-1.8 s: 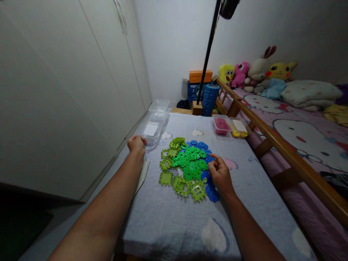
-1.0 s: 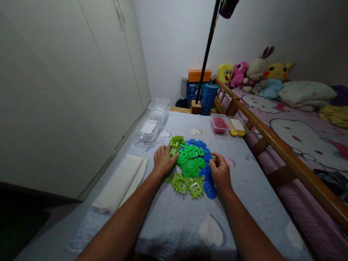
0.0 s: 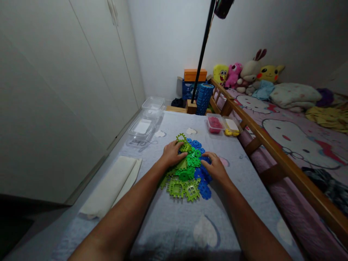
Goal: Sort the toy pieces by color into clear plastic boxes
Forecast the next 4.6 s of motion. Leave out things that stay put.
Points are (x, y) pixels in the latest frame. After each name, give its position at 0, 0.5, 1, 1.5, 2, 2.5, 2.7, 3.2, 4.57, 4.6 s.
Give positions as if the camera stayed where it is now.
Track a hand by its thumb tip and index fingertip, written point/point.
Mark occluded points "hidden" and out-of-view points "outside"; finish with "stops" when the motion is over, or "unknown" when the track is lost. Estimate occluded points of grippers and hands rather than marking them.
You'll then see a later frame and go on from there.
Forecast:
clear rectangular plastic box: (215, 125) (215, 124) (207, 126) (202, 130) (204, 134) (190, 150) (189, 152) (189, 149) (185, 150) (185, 150)
clear rectangular lid: (216, 121) (215, 120) (208, 123) (202, 127) (205, 133) (191, 147) (189, 149) (190, 146) (216, 136) (216, 136)
red toy pieces: (215, 125) (214, 123) (207, 126) (201, 128) (203, 133) (189, 150) (185, 151) stops
pile of green and blue toy pieces: (188, 166) (191, 167) (191, 166) (191, 165) (192, 175) stops
left hand: (186, 153)/(184, 143) (189, 186)/(187, 159) (188, 176)/(187, 155) (189, 172)/(186, 153) (189, 171)/(185, 154) (190, 163)/(183, 149) (188, 166)/(179, 151) (186, 166)/(180, 151) (177, 158)/(174, 150) (176, 157)/(174, 150)
right hand: (203, 160)/(201, 156) (210, 136)/(209, 127) (211, 139)/(207, 136) (212, 132)/(218, 123) (215, 134)/(216, 130) (207, 152)/(211, 150) (201, 156)/(203, 154) (203, 156)/(203, 153) (216, 152)/(221, 152) (216, 153)/(221, 152)

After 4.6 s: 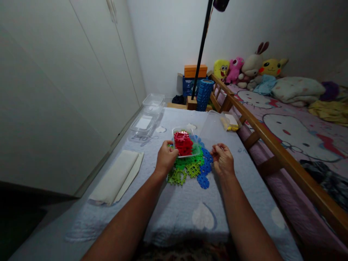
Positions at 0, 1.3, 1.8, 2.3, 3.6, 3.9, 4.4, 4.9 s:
clear rectangular plastic box: (184, 143) (179, 125) (186, 139) (189, 142) stops
clear rectangular lid: (213, 129) (209, 131) (206, 130) (191, 140) stops
left hand: (176, 150)/(174, 144) (179, 139)/(183, 133) (179, 146)/(177, 138) (181, 150)/(178, 146) (183, 153)/(178, 143) (181, 154)/(177, 143) (182, 154)/(182, 146) (181, 154)/(182, 147)
right hand: (214, 146)/(219, 145) (213, 147)/(217, 146) (210, 148)/(213, 146) (201, 151)/(203, 150) unknown

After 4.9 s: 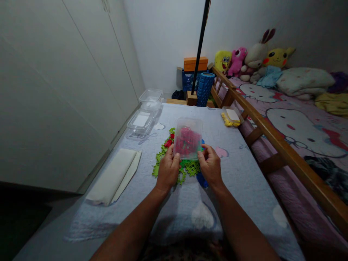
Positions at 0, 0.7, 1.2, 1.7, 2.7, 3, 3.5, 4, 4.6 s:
clear rectangular plastic box: (189, 140) (187, 138) (186, 140) (171, 127) (144, 118) (138, 116) stops
clear rectangular lid: (189, 138) (187, 137) (186, 137) (171, 125) (144, 114) (138, 112) stops
small clear plastic box: (231, 120) (231, 120) (231, 120) (231, 120) (231, 120) (231, 120) (231, 120) (230, 118) (224, 131)
clear lid with white label: (232, 115) (232, 115) (232, 115) (232, 115) (232, 115) (232, 115) (232, 115) (232, 115) (225, 127)
yellow toy pieces: (230, 122) (230, 122) (230, 122) (230, 122) (230, 122) (230, 122) (230, 122) (228, 119) (220, 132)
left hand: (179, 153)/(180, 145) (179, 152)/(172, 155) (178, 152)/(171, 155) (161, 140)/(154, 142) unknown
right hand: (199, 151)/(199, 147) (195, 153)/(197, 146) (195, 151)/(199, 142) (196, 152)/(200, 141) (195, 152)/(199, 144) (195, 152)/(199, 145) (218, 134)/(217, 130) (225, 127)/(225, 122) (217, 141)/(217, 139)

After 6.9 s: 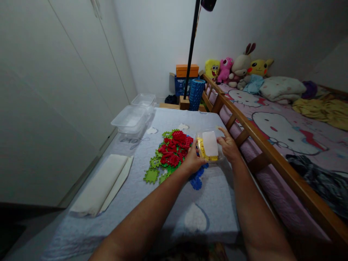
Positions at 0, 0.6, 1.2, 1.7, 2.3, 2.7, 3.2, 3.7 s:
small clear plastic box: (208, 149) (204, 150) (204, 151) (202, 153) (199, 152) (177, 147) (164, 142) (180, 137)
clear lid with white label: (210, 144) (205, 144) (207, 144) (218, 137) (212, 139) (207, 142) (202, 146) (203, 145)
yellow toy pieces: (206, 152) (202, 154) (202, 154) (202, 153) (199, 153) (177, 148) (162, 143) (171, 146)
left hand: (210, 163)/(197, 139) (203, 164)/(194, 142) (201, 165)/(193, 141) (197, 158)/(197, 151) (190, 150)/(190, 145) (167, 144)/(168, 138) (154, 142)/(155, 133) (171, 141)/(176, 134)
right hand: (217, 137)/(216, 130) (211, 142)/(212, 134) (216, 144)/(217, 133) (225, 144)/(226, 136) (218, 145)/(219, 138) (215, 146)/(216, 139) (209, 147)/(210, 141) (211, 147)/(212, 141)

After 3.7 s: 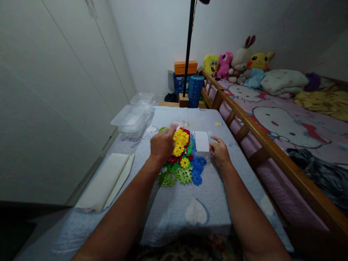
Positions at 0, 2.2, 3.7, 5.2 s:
small clear plastic box: (178, 133) (188, 144) (180, 141) (183, 138)
clear lid with white label: (202, 141) (189, 143) (180, 138) (182, 136)
left hand: (170, 138)/(175, 131) (180, 150)/(177, 145) (171, 145)/(169, 142) (175, 149)/(169, 153)

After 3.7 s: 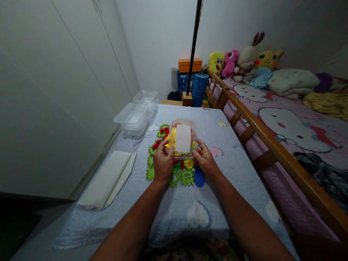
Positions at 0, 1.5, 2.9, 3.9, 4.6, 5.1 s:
small clear plastic box: (183, 141) (186, 138) (189, 126) (171, 115) (166, 113) (164, 110)
clear lid with white label: (183, 138) (186, 136) (189, 125) (171, 114) (166, 109) (165, 107)
left hand: (174, 145)/(172, 142) (178, 149)/(172, 153) (169, 133)/(169, 138) (167, 129)/(164, 130) (161, 115)/(161, 115) unknown
right hand: (190, 151)/(193, 139) (194, 149)/(197, 136) (197, 142)/(199, 137) (189, 128)/(190, 127) (198, 135)/(197, 134) (197, 135)/(196, 135)

